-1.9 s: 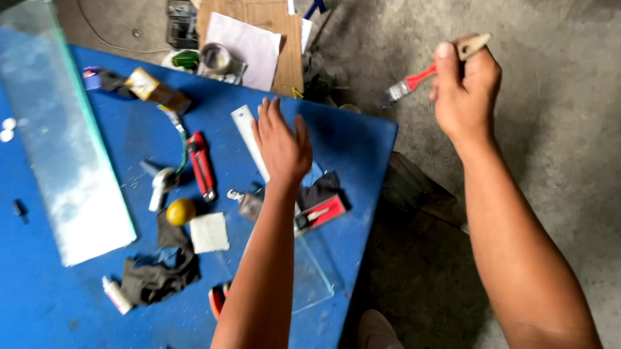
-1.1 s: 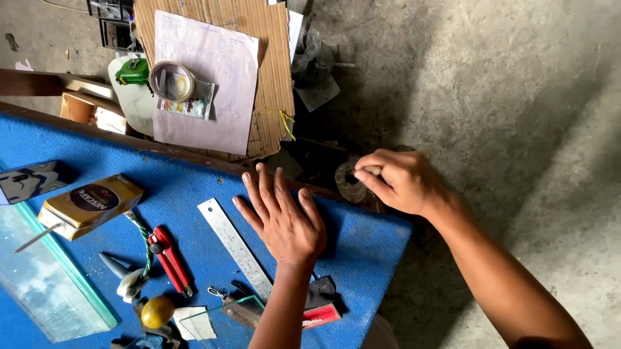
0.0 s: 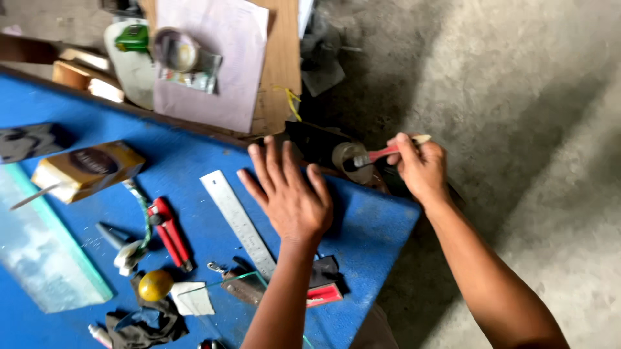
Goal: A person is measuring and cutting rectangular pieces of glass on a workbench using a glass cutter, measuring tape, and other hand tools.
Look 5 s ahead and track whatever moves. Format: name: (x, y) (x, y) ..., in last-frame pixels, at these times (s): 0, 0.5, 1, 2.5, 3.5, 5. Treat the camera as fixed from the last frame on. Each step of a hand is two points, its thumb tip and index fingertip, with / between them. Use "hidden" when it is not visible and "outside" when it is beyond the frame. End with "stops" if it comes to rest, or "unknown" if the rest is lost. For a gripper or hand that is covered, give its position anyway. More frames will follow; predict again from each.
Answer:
red-handled paintbrush: (383, 152) (472, 130) outside outside hidden outside
left hand: (314, 168)/(286, 142) (308, 196)/(285, 143) outside outside stops
right hand: (401, 138)/(390, 147) (491, 155)/(491, 158) outside outside outside outside

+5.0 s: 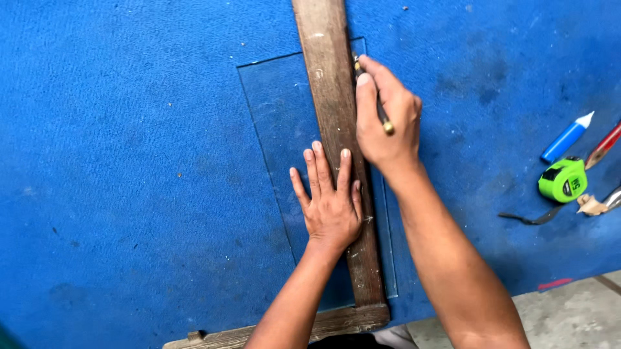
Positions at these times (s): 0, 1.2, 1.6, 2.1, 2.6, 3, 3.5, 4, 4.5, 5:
red-handled paintbrush: (610, 140) (610, 140) (610, 140) (610, 140) (610, 140) (610, 140) (610, 140) (610, 140) (604, 110) (584, 301)
pen-shaped glass cutter: (375, 97) (386, 60) (393, 217) (405, 346) (539, 248) stops
wooden L-square: (340, 145) (340, 145) (340, 145) (340, 145) (340, 145) (331, 144) (332, 204) (354, 283) outside outside
shorter clear glass pane: (306, 174) (306, 174) (306, 174) (306, 174) (306, 174) (306, 174) (306, 174) (306, 174) (306, 174) (330, 203)
left hand: (356, 181)/(345, 150) (354, 180)/(344, 148) (352, 177)/(342, 148) (352, 178)/(342, 149) (358, 193)/(340, 156) outside/(267, 318) outside unknown
right hand: (366, 80)/(361, 59) (362, 49)/(357, 65) (381, 199)/(372, 180) (398, 335)/(392, 312) (529, 269)/(543, 244) (382, 296)/(397, 280) (335, 330)/(373, 286) (273, 157)/(296, 118) (575, 126)/(599, 130) (605, 286)/(615, 294)

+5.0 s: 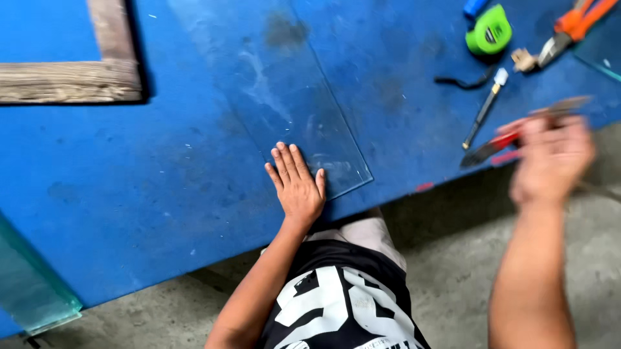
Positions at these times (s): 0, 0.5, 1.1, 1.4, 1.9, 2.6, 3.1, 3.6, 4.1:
red-handled paintbrush: (514, 137) (423, 206) (402, 214) (397, 206) (403, 214) (403, 214) (457, 188) (515, 159) (434, 218)
shorter clear glass pane: (281, 97) (289, 114) (301, 128) (303, 133) (305, 142) (290, 130) (285, 121) stops
narrow glass strip: hidden hidden hidden hidden hidden (329, 99) outside stops
left hand: (322, 168)/(291, 146) (335, 193)/(307, 175) (320, 218)/(322, 222) (321, 218)/(322, 222) (321, 234)/(301, 227) (351, 179)/(320, 164) (350, 179)/(322, 162) (413, 224)/(435, 207) (425, 222)/(443, 205)
right hand: (531, 116)/(541, 122) (424, 206)/(421, 191) (402, 210)/(399, 201) (399, 204)/(398, 196) (418, 168)/(423, 168) (388, 139)/(395, 126) (369, 167)/(375, 150) (526, 140)/(529, 124) (591, 90)/(609, 86)

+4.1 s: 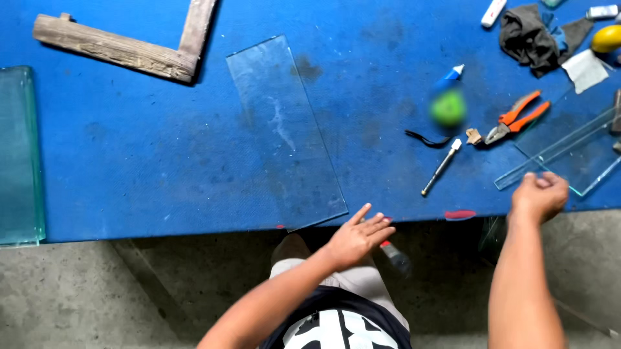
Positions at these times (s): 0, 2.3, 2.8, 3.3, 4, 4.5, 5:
red-handled paintbrush: (388, 247) hidden (394, 146) stops
shorter clear glass pane: (288, 134) (12, 169) (18, 159) stops
left hand: (378, 243)/(395, 229) outside outside/(10, 245) (141, 150)/(139, 134) outside outside outside
right hand: (532, 176)/(545, 175) (232, 211)/(240, 208) (277, 239)/(279, 236) (332, 212)/(332, 207) outside outside outside

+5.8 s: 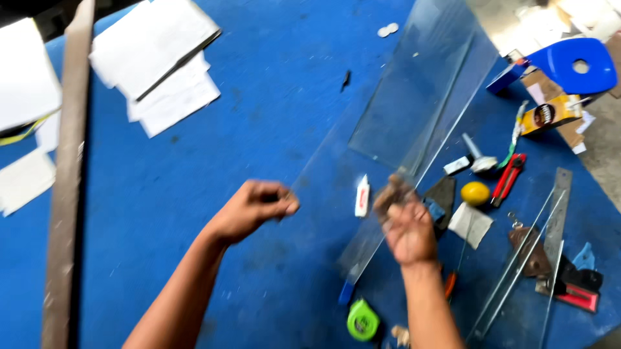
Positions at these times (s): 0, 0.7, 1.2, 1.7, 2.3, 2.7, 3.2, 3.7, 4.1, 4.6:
longer clear glass pane: (398, 136) outside outside outside outside outside outside outside stops
green tape measure: (362, 320) (362, 320) (362, 320) (362, 320) (362, 320) (362, 320) (362, 320) (367, 326) outside outside
blue marker with white tip: (347, 289) (347, 289) (347, 289) (347, 289) (347, 289) (347, 289) (347, 289) (347, 289) (355, 285) outside
left hand: (298, 208)/(287, 213) outside outside outside outside outside outside outside outside outside
right hand: (401, 204)/(395, 177) outside outside outside outside outside outside (350, 336)/(371, 314) (366, 292)/(347, 275) outside

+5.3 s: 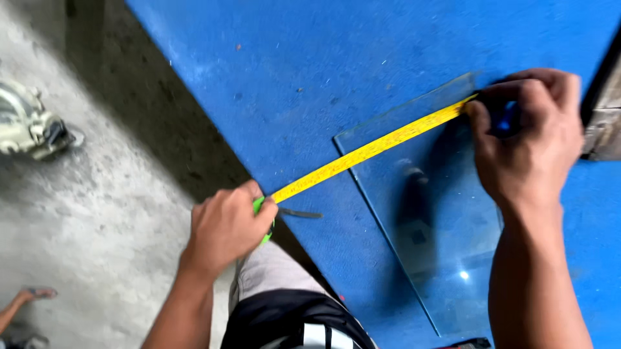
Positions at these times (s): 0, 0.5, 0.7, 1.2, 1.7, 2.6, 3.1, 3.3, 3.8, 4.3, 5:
longer clear glass pane: (441, 204) (441, 204) (441, 204) (441, 204) (441, 204) (441, 204) (441, 204) (429, 209) (427, 347) stops
green tape measure: (262, 217) (256, 216) (257, 217) (259, 218) (258, 219) (258, 217) (267, 249) (285, 307) (308, 340) (312, 339) (315, 338)
blue marker with white tip: (506, 116) (513, 120) (549, 114) (383, 143) (376, 145) (375, 144) (476, 274) (459, 288) outside (489, 343) (417, 330)
left hand: (267, 203)/(258, 210) (272, 190)/(242, 216) (272, 191)/(242, 215) (274, 193)/(243, 217) (272, 193)/(239, 218) (270, 191)/(240, 218) (287, 221)/(266, 243) (309, 280)/(278, 300) (333, 328)/(311, 339) (331, 324)/(312, 337) (333, 327)/(316, 335)
right hand: (477, 104)/(492, 92) (482, 100)/(493, 99) (509, 109)/(524, 66) (366, 158)/(357, 149) (358, 156)/(350, 150) (359, 154)/(348, 148) (463, 272)/(466, 264) (461, 301)/(449, 280) outside/(578, 348) outside/(476, 323) (409, 335)/(400, 329)

